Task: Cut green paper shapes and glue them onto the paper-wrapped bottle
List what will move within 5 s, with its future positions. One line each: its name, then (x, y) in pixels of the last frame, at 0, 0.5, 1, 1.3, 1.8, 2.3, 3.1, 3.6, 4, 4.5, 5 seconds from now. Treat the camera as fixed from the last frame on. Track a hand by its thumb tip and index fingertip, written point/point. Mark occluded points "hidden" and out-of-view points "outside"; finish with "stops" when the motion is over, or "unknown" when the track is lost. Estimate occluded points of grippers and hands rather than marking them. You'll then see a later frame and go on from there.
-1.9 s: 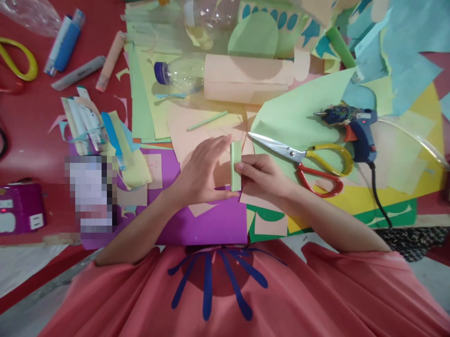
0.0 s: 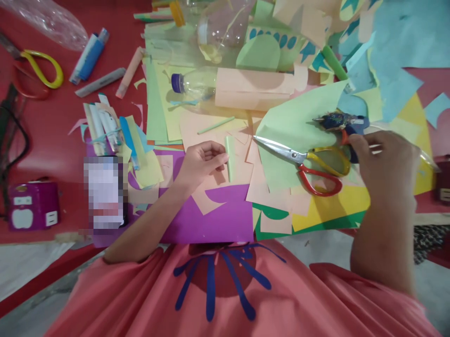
light green rolled paper strip: (231, 158) (230, 159) (229, 158) (227, 154) (230, 159) (230, 160) (230, 159) (229, 157) (226, 153) (222, 149) (218, 145)
blue hot glue gun: (352, 126) (377, 122) (333, 107) (303, 124) (293, 140) (291, 141) (289, 144) (286, 147) (283, 149) (279, 153) (276, 156)
left hand: (235, 158)/(222, 157) (233, 158)/(223, 156) (230, 157)/(221, 156) (230, 155)/(218, 155) (233, 159)/(223, 157) (234, 159)/(224, 158) (233, 159)/(223, 157) (230, 155)/(220, 155) (228, 153)/(218, 153) (222, 149)/(215, 149) (219, 142)/(209, 145)
right hand: (348, 143)/(354, 151) (355, 144)/(362, 143) (329, 130)/(308, 133) (289, 152)/(281, 146) (278, 156)/(276, 164) (272, 156)/(276, 166) (272, 158)/(278, 169) (268, 162)/(278, 173) (267, 165)/(280, 180) (263, 168)/(280, 180) (260, 172)/(267, 176)

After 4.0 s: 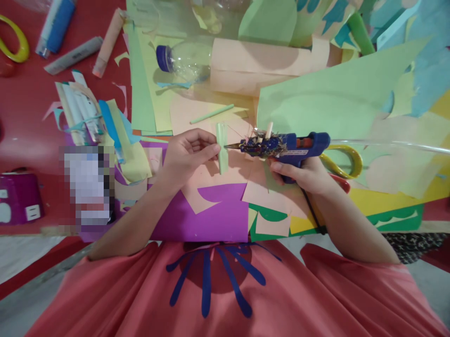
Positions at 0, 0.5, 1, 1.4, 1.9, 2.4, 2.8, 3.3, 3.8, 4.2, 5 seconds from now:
light green rolled paper strip: (222, 148) (218, 143) (212, 138) (209, 134) (211, 136) (220, 146) (222, 150) (222, 149) (220, 144) (223, 147) (233, 154)
blue hot glue gun: (288, 149) (283, 153) (279, 156) (278, 157) (280, 156) (287, 151) (308, 134) (392, 129) (382, 130) stops
left hand: (224, 148)/(213, 148) (218, 143)/(210, 143) (215, 134)/(203, 139) (210, 129)/(199, 135) (213, 133)/(200, 136) (225, 145)/(211, 146) (227, 151)/(213, 149) (224, 152)/(213, 149) (224, 145)/(209, 147) (229, 150)/(210, 146) (228, 161)/(218, 159)
right hand: (267, 164)/(281, 180) (263, 168)/(280, 180) (259, 171)/(266, 175) (258, 175)/(260, 172) (260, 172)/(265, 175) (263, 166)/(280, 179) (291, 149)/(285, 161) (385, 121)/(383, 142) (332, 132)/(323, 145) (227, 164)/(233, 157) (236, 159)/(234, 157)

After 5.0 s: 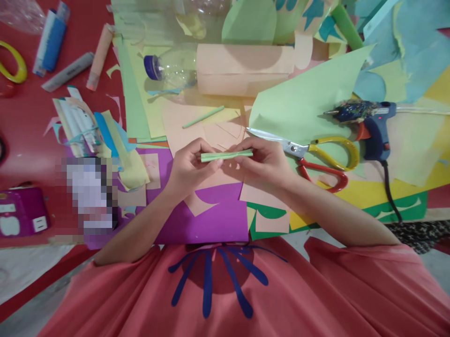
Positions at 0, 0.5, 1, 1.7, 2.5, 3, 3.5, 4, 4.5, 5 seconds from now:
left hand: (222, 162)/(212, 161) (221, 162)/(222, 162) (225, 162)/(226, 162) (229, 161)/(226, 161) (229, 159)/(221, 160) (228, 158)/(220, 161) (229, 162)/(229, 161) (226, 163)/(225, 156) stops

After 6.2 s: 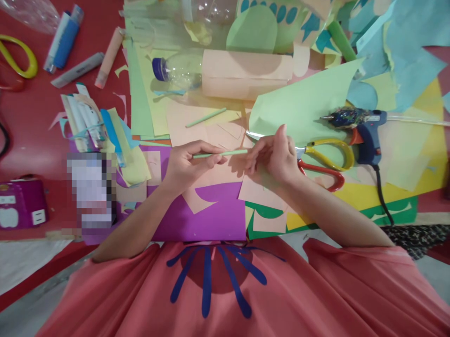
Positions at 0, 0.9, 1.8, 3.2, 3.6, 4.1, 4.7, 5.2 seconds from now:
blue hot glue gun: (364, 127) (364, 127) (364, 127) (364, 127) (364, 127) (364, 127) (362, 125) (369, 136)
peach paper cutout with rounded end: hidden hidden hidden (224, 175) (224, 175) (225, 177) (226, 166) (226, 162)
left hand: (225, 157)/(222, 156) (211, 145)/(196, 145) (189, 142)/(191, 145) (207, 159)/(207, 165) (216, 164)/(211, 170) (234, 165)/(235, 173) (230, 157)/(234, 158) (224, 147)/(233, 157)
right hand: (286, 120)/(248, 160) (239, 150)/(243, 150) (245, 148)/(224, 153) (220, 142)/(218, 115) (217, 152)/(208, 153) (239, 167)/(248, 173) (342, 155)/(366, 147) (361, 144)/(352, 158)

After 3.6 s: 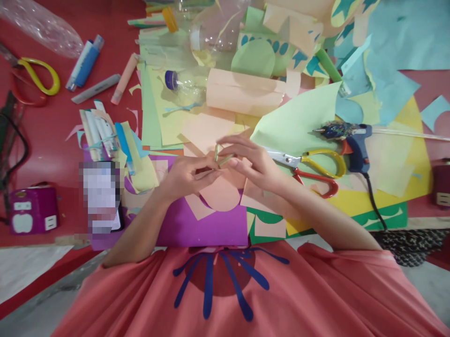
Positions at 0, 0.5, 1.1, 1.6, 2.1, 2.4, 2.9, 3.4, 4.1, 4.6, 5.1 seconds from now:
blue hot glue gun: (352, 139) (352, 139) (353, 136) (356, 149) (300, 156) (278, 165) (270, 164) (268, 163) (270, 162) (271, 161) (273, 159)
peach paper cutout with rounded end: (224, 187) (228, 184) (229, 174) (228, 170) (228, 172) (228, 172) (229, 173) (229, 173) (228, 172) (227, 170) (225, 168)
left hand: (220, 172)/(215, 178) (237, 173)/(238, 180) (233, 166)/(236, 166) (227, 157)/(235, 165) (228, 158)/(229, 166) (228, 157)/(225, 171) (229, 159)/(226, 173) (228, 159)/(223, 174) (227, 157)/(218, 174) (226, 155)/(213, 174) (223, 154)/(216, 171)
right hand: (222, 162)/(212, 162) (241, 175)/(249, 180) (336, 163)/(358, 156) (349, 156)/(343, 167) (284, 173)/(282, 177) (258, 181)/(260, 188) (247, 177)/(254, 190) (245, 177)/(256, 189) (247, 176)/(254, 188) (249, 174)/(256, 189) (250, 173)/(258, 186)

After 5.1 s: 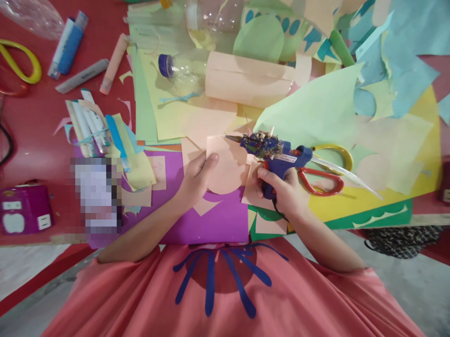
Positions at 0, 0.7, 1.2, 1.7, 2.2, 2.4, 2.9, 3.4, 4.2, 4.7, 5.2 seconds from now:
blue hot glue gun: (278, 155) (285, 152) (290, 149) (295, 148) (291, 150) (287, 151) (278, 155) (278, 155) (354, 148) (372, 136) (371, 139)
peach paper cutout with rounded end: (226, 165) (222, 162) (219, 159) (217, 158) (221, 160) (223, 162) (226, 165) (225, 163) (203, 146) (167, 121) (185, 134)
left hand: (224, 150)/(216, 168) (216, 147)/(216, 159) (210, 144)/(214, 156) (206, 144)/(208, 158) (214, 146)/(216, 157) (218, 147)/(218, 159) (224, 150)/(213, 169) (222, 149)/(211, 170) (186, 134)/(196, 144) (146, 115)/(149, 122) (168, 128)/(174, 132)
right hand: (253, 170)/(260, 183) (260, 166)/(265, 179) (263, 165)/(270, 177) (266, 162)/(272, 175) (265, 164)/(271, 176) (261, 165)/(268, 178) (253, 169)/(261, 180) (252, 169)/(261, 182) (344, 159)/(331, 160) (374, 139)/(380, 153) (242, 160)/(235, 165)

